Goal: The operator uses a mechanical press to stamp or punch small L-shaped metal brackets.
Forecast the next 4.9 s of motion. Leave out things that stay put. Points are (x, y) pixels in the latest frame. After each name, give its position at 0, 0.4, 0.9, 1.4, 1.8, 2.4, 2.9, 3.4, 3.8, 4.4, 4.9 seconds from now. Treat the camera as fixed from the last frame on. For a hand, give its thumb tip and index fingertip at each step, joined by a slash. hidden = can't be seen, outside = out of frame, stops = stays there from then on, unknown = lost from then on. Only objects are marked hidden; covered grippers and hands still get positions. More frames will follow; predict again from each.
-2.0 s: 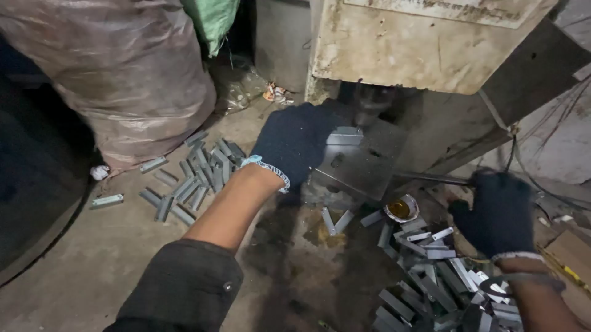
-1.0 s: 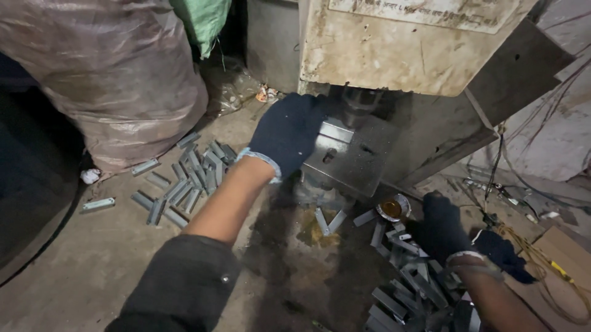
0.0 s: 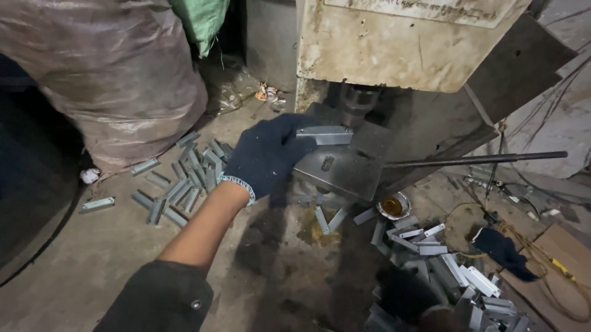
long metal press lever: (475, 160) (475, 160) (475, 160) (475, 160) (475, 160) (475, 162) (462, 173) (445, 186) (429, 193) (417, 200) (463, 168)
small L-shaped metal bracket: (325, 136) (269, 124) hidden hidden hidden hidden hidden hidden hidden hidden hidden
small L-shaped metal bracket: hidden hidden (342, 262) (349, 196) (316, 138) (324, 133) (332, 149) (324, 135) (323, 130) (324, 129) (321, 134)
left hand: (311, 142)/(305, 119) (246, 132)/(255, 122) (191, 155)/(175, 145) (338, 212)/(338, 202) (312, 154)/(302, 141) (319, 144)/(309, 130) (329, 171)/(314, 151) (305, 134)/(305, 115) (308, 126)/(302, 110) (308, 127)/(303, 107) (304, 132)/(304, 116)
right hand: (388, 273)/(390, 260) (362, 296)/(363, 285) (353, 265)/(355, 254) (374, 218)/(380, 206) (440, 174)/(453, 170) (443, 171)/(455, 162) (448, 182)/(461, 180) (426, 211)/(445, 186) (404, 220)/(427, 198) (405, 218)/(418, 198) (453, 187)/(464, 176)

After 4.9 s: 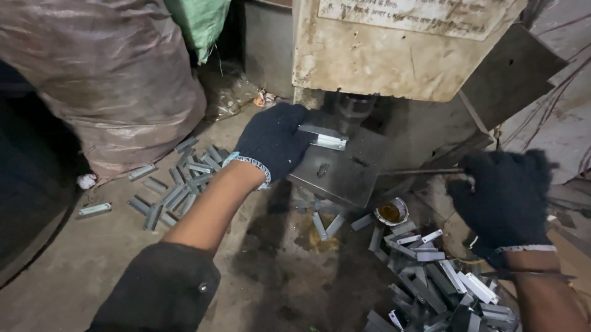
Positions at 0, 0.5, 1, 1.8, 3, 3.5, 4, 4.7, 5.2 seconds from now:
long metal press lever: (464, 171) (468, 170) (466, 170) (441, 188) (413, 201) (407, 202) (442, 190) (465, 176) (462, 177)
small L-shaped metal bracket: (323, 137) (327, 146) (325, 153) (330, 141) (330, 135) (329, 134) (323, 136) (296, 134) (328, 140)
left hand: (307, 135)/(307, 120) (315, 158)/(316, 146) (319, 162)/(319, 142) (325, 140)/(322, 113) (323, 134)/(319, 107) (323, 133)/(315, 101) (318, 143)/(313, 110) (295, 130)/(288, 92) (339, 150)/(332, 113)
right hand: (454, 190)/(465, 179) (454, 187)/(460, 175) (449, 185)/(463, 173) (416, 213)/(438, 182) (391, 233)/(408, 203) (388, 231)/(404, 206) (429, 209)/(436, 193) (441, 195)/(456, 172) (436, 195)/(452, 174)

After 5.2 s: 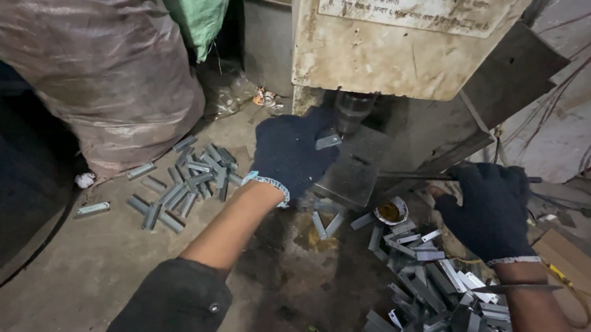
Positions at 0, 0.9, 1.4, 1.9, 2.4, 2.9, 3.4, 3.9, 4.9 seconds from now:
long metal press lever: (460, 177) (439, 189) (435, 188) (413, 197) (442, 185) (470, 168) (470, 168) (454, 179) (441, 187)
small L-shaped metal bracket: (326, 141) (329, 142) (330, 139) (331, 137) (330, 138) (329, 144) (326, 159) (335, 151) (331, 142)
left hand: (337, 151)/(330, 113) (338, 150)/(336, 120) (332, 149)/(325, 124) (335, 145)/(331, 118) (335, 145)/(332, 120) (332, 153)/(328, 132) (331, 138)/(325, 131) (328, 158)/(321, 157) (320, 142)/(315, 135)
right hand: (434, 195)/(451, 175) (415, 217)/(432, 186) (411, 219)/(433, 192) (394, 227)/(413, 202) (426, 200)/(433, 191) (439, 196)/(449, 171) (432, 197)/(446, 172) (425, 207)/(438, 182) (411, 215)/(429, 186)

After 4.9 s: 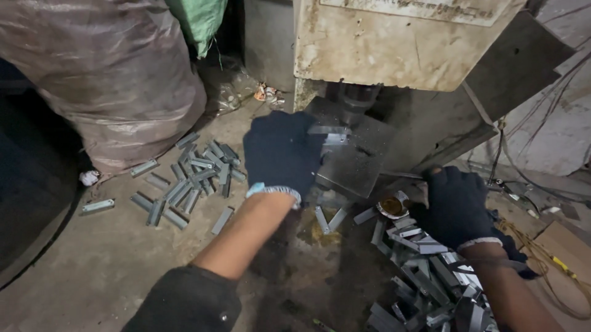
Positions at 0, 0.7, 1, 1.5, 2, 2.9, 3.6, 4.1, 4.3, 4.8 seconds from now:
long metal press lever: (440, 180) (438, 179) (438, 180) (412, 189) (468, 162) (478, 162) (478, 162) (478, 162) (478, 162) (471, 162)
small L-shaped metal bracket: (329, 135) (328, 132) (327, 133) (328, 129) (324, 131) (288, 119) hidden hidden hidden hidden
small L-shaped metal bracket: hidden hidden hidden hidden hidden hidden hidden (402, 231) (341, 188) (322, 145)
left hand: (317, 135)/(312, 128) (319, 132)/(308, 115) (319, 132)/(307, 114) (320, 126)/(309, 107) (315, 130)/(308, 116) (278, 129)/(279, 127) (194, 128)/(194, 129) (380, 241)/(370, 240) (334, 191)/(327, 188) (311, 147)/(306, 134)
right hand: (410, 209)/(428, 179) (405, 211)/(425, 179) (403, 212)/(421, 179) (390, 217)/(406, 191) (435, 185)/(444, 171) (404, 305)/(405, 294) (499, 279)/(501, 266) (426, 251)/(432, 235) (405, 225)/(410, 208) (449, 193)/(464, 155)

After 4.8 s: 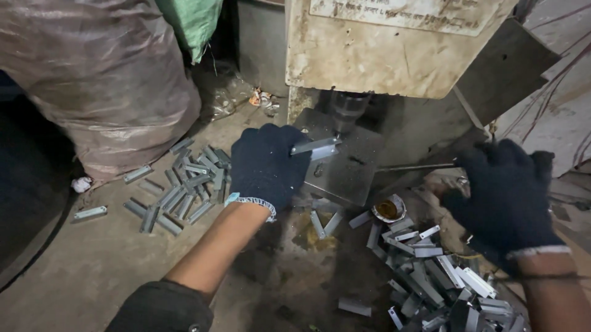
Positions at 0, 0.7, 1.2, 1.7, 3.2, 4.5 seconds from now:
long metal press lever: (464, 164) (436, 185) (426, 190) (408, 201) (465, 147) (460, 171)
small L-shaped metal bracket: (316, 148) (318, 136) (319, 134) (319, 134) (333, 123) (327, 138)
left hand: (306, 150)/(300, 138) (306, 132)/(301, 119) (305, 129)/(302, 116) (300, 129)/(302, 115) (314, 129)/(322, 117) (317, 151)/(320, 133)
right hand: (443, 194)/(457, 157) (412, 217)/(439, 184) (404, 225)/(427, 194) (393, 232)/(410, 202) (433, 167)/(443, 144) (431, 183)/(441, 176)

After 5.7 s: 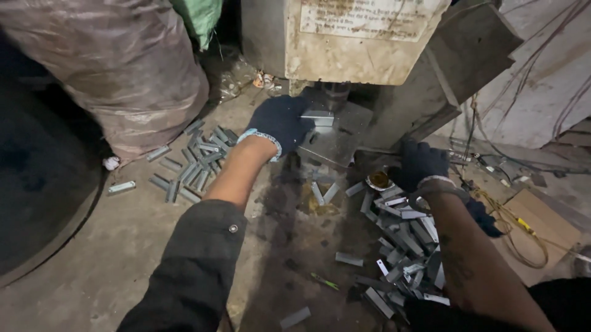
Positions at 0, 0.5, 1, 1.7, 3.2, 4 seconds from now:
long metal press lever: (408, 155) (401, 159) (390, 164) (386, 166) (433, 136) (412, 154)
left hand: (312, 125)/(308, 105) (312, 124)/(308, 107) (310, 120)/(307, 99) (310, 120)/(303, 101) (311, 125)/(309, 99) (320, 128)/(319, 102)
right hand: (390, 172)/(405, 145) (388, 179)/(397, 158) (379, 182)/(391, 162) (378, 184)/(388, 163) (414, 141)/(419, 137) (391, 172)/(405, 149)

